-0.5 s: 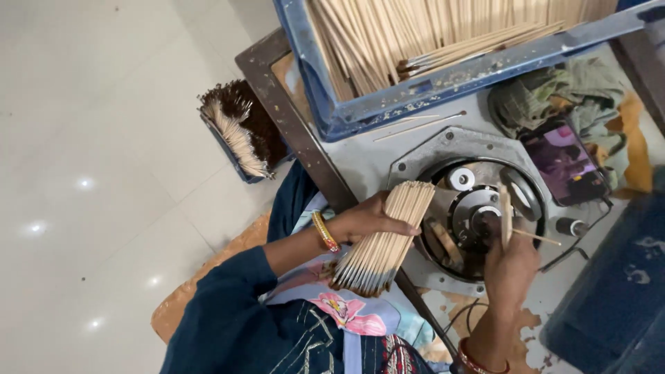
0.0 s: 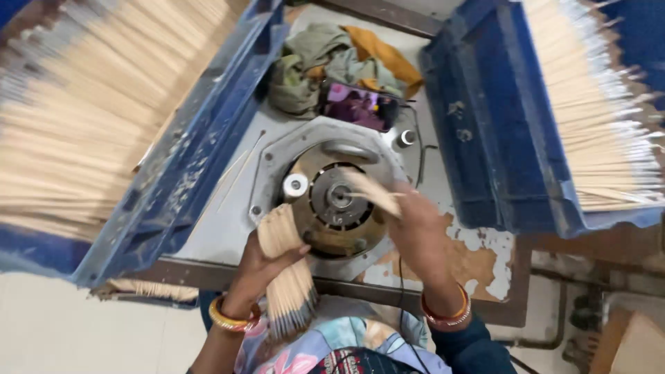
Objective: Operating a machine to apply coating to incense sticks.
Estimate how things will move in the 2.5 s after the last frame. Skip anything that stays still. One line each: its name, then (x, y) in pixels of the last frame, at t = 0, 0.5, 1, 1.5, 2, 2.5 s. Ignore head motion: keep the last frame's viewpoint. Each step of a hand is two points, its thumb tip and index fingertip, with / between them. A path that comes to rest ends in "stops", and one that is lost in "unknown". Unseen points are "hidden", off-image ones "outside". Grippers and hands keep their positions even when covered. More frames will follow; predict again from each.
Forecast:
thick bundle of dark-tipped wooden sticks: (286, 270) (284, 282) (278, 281) (285, 275) (282, 279) (286, 285)
small bunch of wooden sticks: (377, 196) (333, 226) (336, 202) (355, 226) (337, 210) (337, 202)
left hand: (302, 254)/(296, 233) (302, 267)/(295, 250) (285, 259)/(281, 247) (307, 262)/(304, 242) (294, 262)/(288, 246) (293, 252)/(292, 241)
right hand: (378, 210)/(379, 203) (345, 234)/(341, 218) (363, 210)/(354, 195) (358, 241)/(354, 223) (350, 222)/(341, 207) (366, 213)/(357, 188)

